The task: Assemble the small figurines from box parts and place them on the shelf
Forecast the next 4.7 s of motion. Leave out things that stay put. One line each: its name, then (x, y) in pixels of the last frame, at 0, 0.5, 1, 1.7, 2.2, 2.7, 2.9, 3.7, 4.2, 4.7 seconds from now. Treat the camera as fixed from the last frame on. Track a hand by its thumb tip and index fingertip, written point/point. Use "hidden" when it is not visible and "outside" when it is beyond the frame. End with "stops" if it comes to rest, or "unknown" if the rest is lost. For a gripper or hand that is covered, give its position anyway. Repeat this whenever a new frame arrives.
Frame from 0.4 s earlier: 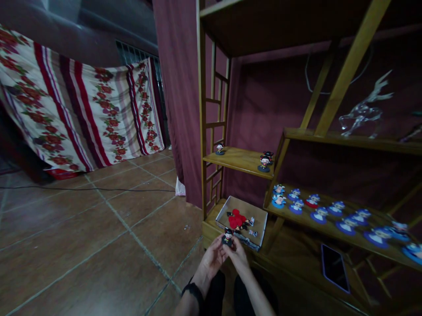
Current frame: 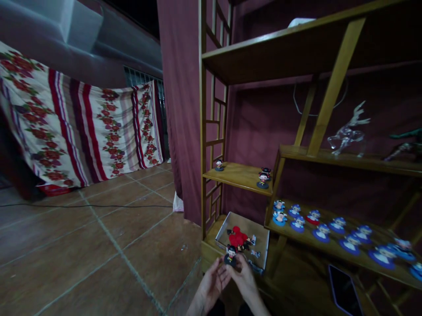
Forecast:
black-haired figurine on dark round base: (231, 255) (228, 194) (216, 165) (214, 167) stops
left hand: (221, 261)/(224, 259) (215, 260)/(218, 256) (214, 257)/(219, 253) (212, 255)/(218, 253) (214, 255)/(220, 253) stops
right hand: (229, 267)/(229, 256) (226, 204)/(226, 194) (213, 172)/(215, 169) (209, 174)/(216, 172) (209, 173)/(215, 171) (219, 173)/(220, 168) (220, 172)/(221, 168) (217, 170)/(218, 168) (217, 171)/(219, 168) (222, 169)/(222, 167)

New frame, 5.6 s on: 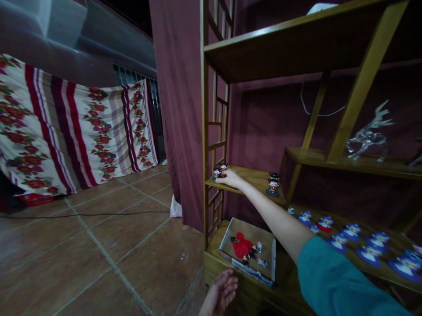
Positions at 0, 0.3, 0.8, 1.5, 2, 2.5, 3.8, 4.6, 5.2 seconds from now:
left hand: (227, 275)/(231, 272) (227, 277)/(231, 272) (226, 277)/(230, 273) (224, 277)/(229, 273) (225, 277)/(229, 273) (226, 276)/(229, 272) (230, 284)/(228, 277) (229, 246)/(228, 242) (229, 242)/(229, 238)
right hand: (217, 183)/(220, 181) (218, 182)/(219, 182) (217, 182)/(217, 181) (217, 183)/(217, 181) (227, 182)/(225, 176) (272, 212)/(266, 205) (259, 286)/(256, 284) (255, 248)/(251, 250) (248, 245)/(249, 245)

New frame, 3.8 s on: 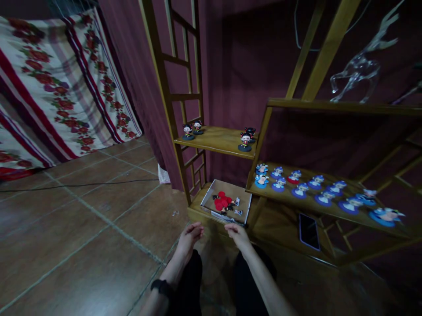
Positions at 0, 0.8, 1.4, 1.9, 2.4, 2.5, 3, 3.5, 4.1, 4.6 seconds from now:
red round figurine base: hidden hidden (223, 199) (215, 199) (210, 198) (209, 199) (210, 199) (215, 197) stops
left hand: (202, 229)/(201, 224) (205, 202)/(205, 199) (206, 199)/(207, 196) (216, 199)/(215, 198) (210, 198)/(208, 198) (210, 199)/(208, 198) (211, 200)/(209, 198) (215, 199)/(215, 196) stops
right hand: (227, 228)/(225, 228) (230, 203)/(228, 204) (226, 201)/(226, 201) (218, 196)/(218, 197) (228, 207)/(224, 206) (228, 209)/(224, 207) (222, 196)/(221, 194) (221, 193)/(220, 195) (222, 193)/(221, 195) (221, 197)/(221, 194)

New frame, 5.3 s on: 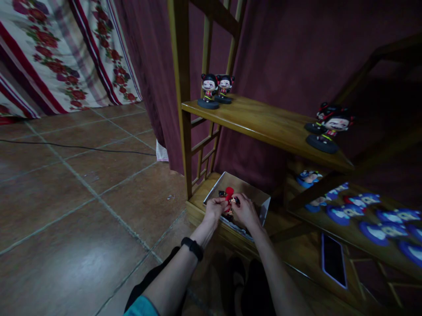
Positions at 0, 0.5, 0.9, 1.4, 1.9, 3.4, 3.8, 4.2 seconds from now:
tiny black-haired figurine in red outfit: (235, 201) (235, 202) (234, 202) (233, 202) (235, 199) (233, 201) (226, 196) (225, 196)

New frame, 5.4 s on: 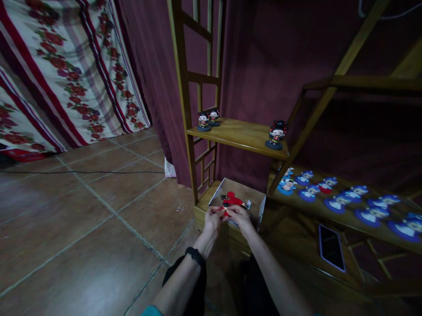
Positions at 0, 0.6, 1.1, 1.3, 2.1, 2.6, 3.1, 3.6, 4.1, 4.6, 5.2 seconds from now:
red round figurine base: (224, 214) (225, 240) (226, 243) (224, 243) (223, 242) (223, 242) (222, 241) (221, 240) (223, 239) (221, 231) (221, 230)
tiny black-haired figurine in red outfit: (225, 212) (224, 233) (225, 237) (224, 237) (223, 233) (223, 232) (222, 232) (222, 231) (224, 232) (225, 227) (227, 228)
left hand: (224, 209)/(219, 208) (224, 236)/(221, 235) (227, 238)/(222, 236) (225, 238)/(221, 236) (222, 236)/(221, 233) (223, 235)/(222, 233) (222, 236)/(221, 233) (222, 236)/(221, 232) (222, 234)/(221, 231) (223, 236)/(222, 228) (223, 237)/(220, 226)
right hand: (228, 210)/(228, 210) (234, 237)/(231, 229) (231, 238)/(228, 231) (229, 235)/(227, 230) (223, 238)/(224, 233) (225, 239)/(225, 233) (225, 239)/(224, 231) (225, 238)/(225, 230) (225, 237)/(224, 233) (227, 234)/(226, 229) (227, 235)/(227, 229)

